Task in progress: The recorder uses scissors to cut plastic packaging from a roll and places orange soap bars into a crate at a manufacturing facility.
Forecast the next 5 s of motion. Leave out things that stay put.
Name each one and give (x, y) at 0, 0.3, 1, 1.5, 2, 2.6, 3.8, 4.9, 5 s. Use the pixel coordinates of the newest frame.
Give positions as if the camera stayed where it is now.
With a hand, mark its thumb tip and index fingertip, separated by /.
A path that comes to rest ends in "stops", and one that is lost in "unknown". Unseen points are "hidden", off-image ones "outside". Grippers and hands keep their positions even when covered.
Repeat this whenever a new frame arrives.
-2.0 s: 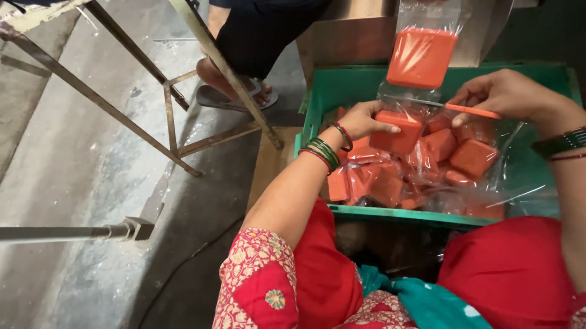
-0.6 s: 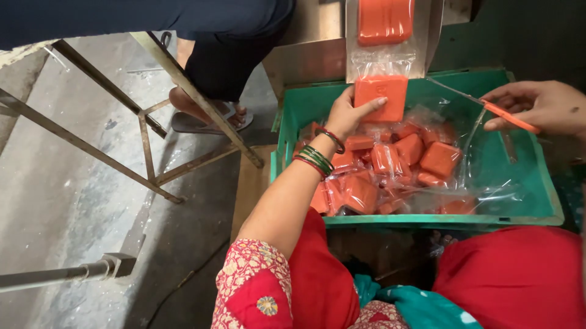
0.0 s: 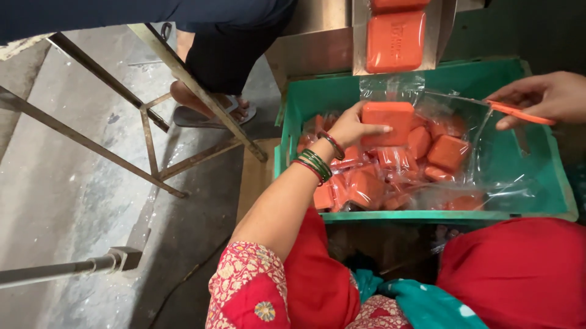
orange-handled scissors: (490, 104) (464, 105) (433, 106) (407, 117) (479, 88) (525, 61) (426, 126) (494, 115) (503, 105)
wrapped orange soap bar: (387, 123) (381, 131) (377, 140) (370, 152) hidden hidden hidden hidden hidden
wrapped orange soap bar: (396, 41) (396, 41) (396, 41) (396, 41) (396, 41) (388, 102) (380, 162) hidden hidden
left hand: (387, 129)/(381, 107) (381, 137)/(378, 113) (375, 147)/(375, 124) (369, 161)/(370, 140) (384, 112)/(375, 123) (392, 110)/(368, 119) (370, 133)/(371, 128) (372, 70)/(363, 90) (387, 86)/(380, 94)
right hand: (497, 128)/(494, 102) (475, 125)/(470, 103) (446, 121)/(440, 110) (419, 133)/(411, 121) (470, 112)/(458, 84) (509, 91)/(512, 63) (439, 142)/(426, 126) (502, 141)/(496, 115) (509, 132)/(509, 105)

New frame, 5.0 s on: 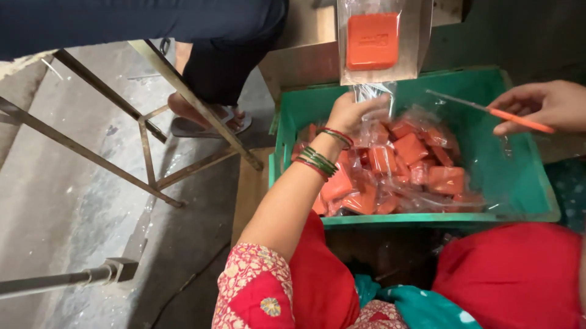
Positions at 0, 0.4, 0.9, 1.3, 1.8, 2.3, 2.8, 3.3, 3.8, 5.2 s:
orange-handled scissors: (489, 110) (446, 115) (413, 114) (403, 115) (468, 98) (477, 114) (474, 109) (458, 105) (426, 108) (567, 99)
wrapped orange soap bar: (372, 41) (372, 41) (372, 41) (372, 41) (368, 85) (377, 99) (376, 117) (375, 129) (372, 141) (552, 194)
empty clear plastic wrapper: (375, 105) (372, 116) (372, 127) (373, 150) hidden hidden hidden hidden hidden hidden
left hand: (377, 94)/(372, 102) (373, 127)/(376, 118) (373, 139)/(378, 129) (369, 160)/(376, 153) (373, 101)/(357, 85) (377, 97)/(372, 93) (374, 103)/(371, 100) (376, 118)/(374, 110) (374, 132)/(370, 121) (541, 196)/(529, 183)
right hand: (496, 136)/(496, 110) (454, 134)/(448, 116) (426, 129)/(420, 119) (413, 131)/(409, 122) (471, 120)/(464, 104) (485, 139)/(478, 115) (482, 131)/(479, 115) (469, 128)/(461, 105) (444, 125)/(435, 108) (541, 123)/(577, 96)

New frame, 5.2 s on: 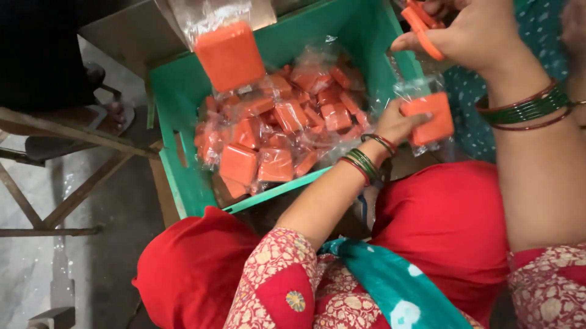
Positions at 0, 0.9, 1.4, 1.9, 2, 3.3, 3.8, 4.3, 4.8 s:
orange-handled scissors: (417, 18) (341, 48) (345, 39) (322, 58) (311, 65) (351, 38) (335, 53) (310, 62) (290, 73)
wrapped orange soap bar: (428, 119) (432, 135) hidden hidden hidden hidden hidden hidden hidden
wrapped orange soap bar: (229, 57) (215, 85) (200, 112) (222, 126) (226, 130) hidden hidden hidden hidden
empty clear plastic wrapper: hidden hidden (203, 25) (203, 25) (203, 25) (203, 25) (233, 86) (235, 99) (241, 115)
left hand: (431, 114)/(422, 104) (260, 87)/(227, 64) (242, 109)/(228, 82) (251, 118)/(244, 99) (254, 121)/(247, 101) (236, 48)/(232, 54) (259, 91)/(258, 76) (262, 105)/(268, 93) (266, 115)/(273, 103)
right hand: (401, 51)/(425, 13) (352, 81)/(351, 37) (354, 55)/(356, 23) (336, 83)/(327, 51) (328, 85)/(318, 58) (356, 69)/(368, 22) (348, 82)/(341, 47) (326, 74)/(320, 69) (307, 85)/(302, 76)

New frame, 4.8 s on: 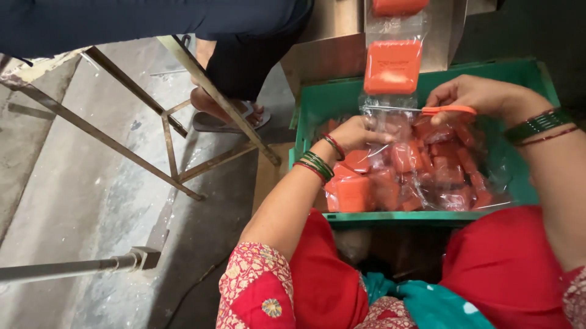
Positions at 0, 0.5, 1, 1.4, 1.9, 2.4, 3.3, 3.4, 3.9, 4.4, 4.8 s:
orange-handled scissors: (422, 111) (418, 119) (486, 105) (488, 106) (466, 104) (431, 114) (445, 115) (457, 113) (493, 89) (459, 92) (449, 100)
wrapped orange soap bar: (393, 67) (393, 67) (389, 95) (398, 112) (392, 126) (386, 143) (376, 135) (376, 135) hidden hidden hidden
wrapped orange soap bar: (399, 6) (399, 6) (399, 6) (399, 6) (399, 6) (399, 6) (399, 6) (399, 6) (405, 88) (404, 102) (392, 114)
empty clear plastic wrapper: (388, 128) (370, 163) hidden hidden hidden hidden hidden hidden hidden hidden hidden
left hand: (387, 140)/(394, 132) (359, 171)/(361, 158) (392, 99)/(379, 83) (390, 111)/(384, 95) (387, 127)/(386, 110) (386, 140)/(384, 123) (341, 153)/(339, 128) (363, 133)/(341, 94) (383, 107)/(375, 92) (384, 122)/(379, 107) (383, 130)/(381, 115)
right hand: (436, 125)/(430, 117) (430, 137)/(422, 126) (493, 130)/(486, 108) (496, 130)/(491, 103) (481, 121)/(474, 104) (446, 129)/(439, 113) (456, 134)/(453, 117) (468, 136)/(458, 113) (506, 105)/(514, 81) (471, 113)/(472, 84) (463, 122)/(462, 96)

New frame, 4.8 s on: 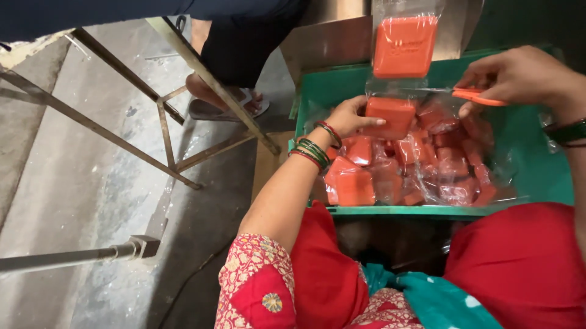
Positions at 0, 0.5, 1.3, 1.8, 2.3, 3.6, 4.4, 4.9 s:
orange-handled scissors: (453, 91) (426, 95) (486, 101) (506, 85) (467, 90) (479, 109) (507, 82) (461, 85)
wrapped orange soap bar: (404, 48) (404, 48) (398, 84) (415, 100) (413, 113) hidden hidden hidden
wrapped orange soap bar: hidden hidden (429, 17) (429, 17) (429, 17) (398, 87) (408, 107) (407, 117)
left hand: (382, 122)/(381, 105) (382, 123)/(377, 109) (394, 83)/(386, 65) (395, 103)/(384, 83) (390, 120)/(387, 101) (389, 88)/(374, 65) (386, 115)/(380, 90) (380, 128)/(380, 104)
right hand: (466, 115)/(467, 87) (437, 117)/(436, 93) (497, 132)/(502, 93) (512, 119)/(523, 80) (480, 114)/(482, 85) (488, 136)/(491, 104) (509, 120)/(526, 79) (471, 111)/(472, 87)

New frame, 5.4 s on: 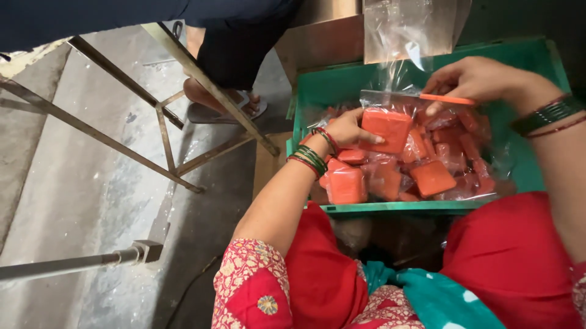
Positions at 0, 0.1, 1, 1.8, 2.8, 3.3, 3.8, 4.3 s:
orange-handled scissors: (422, 96) (420, 95) (499, 90) (469, 82) (420, 96) (476, 92) (493, 89) (495, 83)
wrapped orange soap bar: hidden hidden outside outside outside (388, 58) (404, 71) (397, 88)
empty clear plastic wrapper: (397, 53) (397, 53) (397, 72) (400, 83) (378, 138) hidden hidden hidden
left hand: (379, 143)/(381, 117) (374, 145)/(378, 122) (390, 84)/(387, 72) (388, 124)/(395, 111) (376, 159)/(377, 155) (384, 87)/(368, 68) (387, 75)/(383, 75) (385, 97)/(375, 80)
right hand: (433, 115)/(428, 94) (433, 113)/(430, 99) (498, 118)/(526, 89) (477, 108)/(477, 81) (436, 108)/(432, 97) (482, 121)/(487, 89) (497, 121)/(508, 80) (500, 113)/(507, 78)

